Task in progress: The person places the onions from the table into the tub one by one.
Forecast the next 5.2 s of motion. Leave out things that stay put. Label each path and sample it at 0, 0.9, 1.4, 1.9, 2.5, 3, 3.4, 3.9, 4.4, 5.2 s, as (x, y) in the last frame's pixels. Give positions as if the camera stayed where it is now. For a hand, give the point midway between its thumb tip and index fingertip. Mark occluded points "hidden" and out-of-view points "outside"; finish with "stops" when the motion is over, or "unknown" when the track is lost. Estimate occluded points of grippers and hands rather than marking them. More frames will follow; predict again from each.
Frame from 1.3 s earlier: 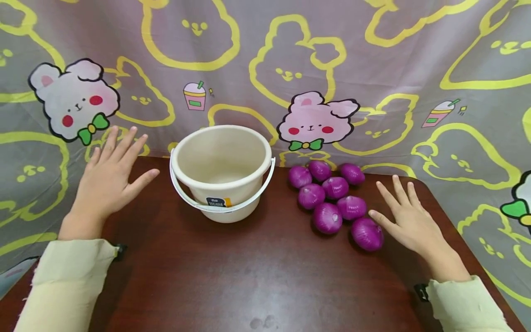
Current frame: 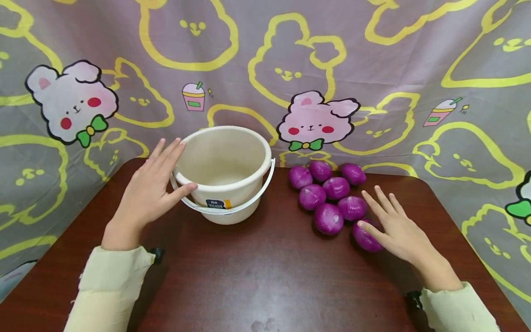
purple onion: (368, 236) (368, 236) (368, 236) (368, 236) (370, 230) (373, 224) (374, 221) (374, 218) (374, 213) (365, 202)
left hand: (190, 163) (201, 168) (201, 169) (201, 169) (201, 169) (196, 168) stops

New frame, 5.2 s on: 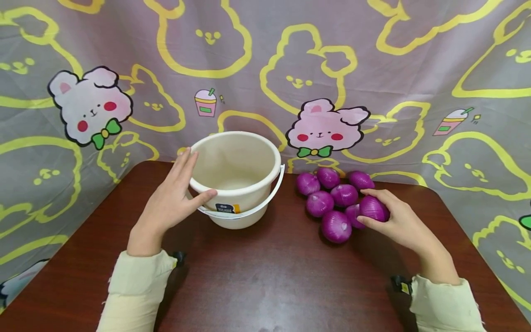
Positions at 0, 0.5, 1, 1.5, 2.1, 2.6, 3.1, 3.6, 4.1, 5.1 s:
purple onion: (374, 209) (364, 203) (357, 198) (347, 193) (333, 187) (321, 184) (310, 182) (293, 179) (277, 176) (249, 167)
right hand: (359, 206) (350, 199) (342, 194) (333, 189) (319, 184) (307, 182) (296, 181) (279, 178) (264, 179) (231, 171)

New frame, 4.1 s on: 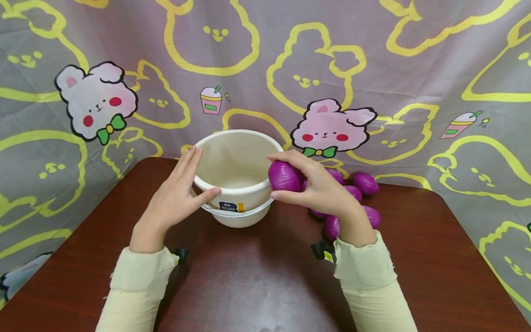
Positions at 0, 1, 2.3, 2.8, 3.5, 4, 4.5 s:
purple onion: (285, 176) (259, 166) (246, 165) (244, 169) (256, 184) stops
right hand: (270, 178) (237, 170) (224, 166) (225, 165) (224, 165) (228, 169) unknown

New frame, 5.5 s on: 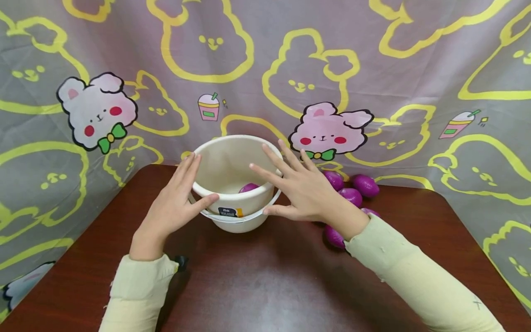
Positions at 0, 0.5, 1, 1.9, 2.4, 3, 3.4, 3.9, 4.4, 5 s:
right hand: (258, 189) (270, 195) (279, 201) unknown

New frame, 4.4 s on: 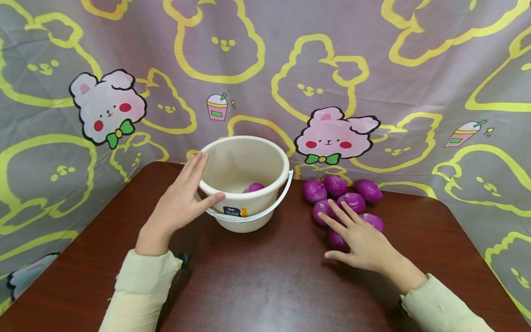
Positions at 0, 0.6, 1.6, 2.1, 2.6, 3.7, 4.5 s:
right hand: (322, 235) (326, 236) (328, 248) (331, 249) (332, 249) (332, 244) (332, 235)

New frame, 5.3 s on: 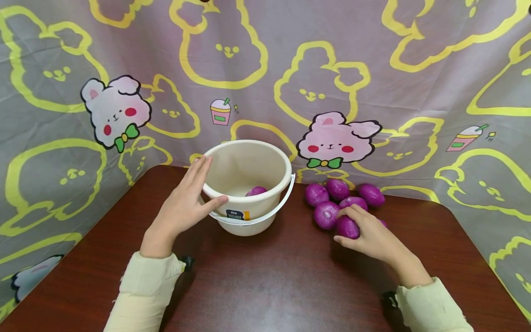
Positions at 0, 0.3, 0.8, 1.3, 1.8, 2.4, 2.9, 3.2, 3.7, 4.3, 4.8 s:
purple onion: (348, 228) (349, 224) (349, 218) (353, 211) (350, 202) (351, 196) (347, 194) (344, 191) (334, 186) (323, 182) (313, 176)
right hand: (335, 229) (337, 224) (337, 218) (341, 210) (338, 198) (339, 192) (334, 190) (331, 187) (321, 182) (311, 177) (300, 172)

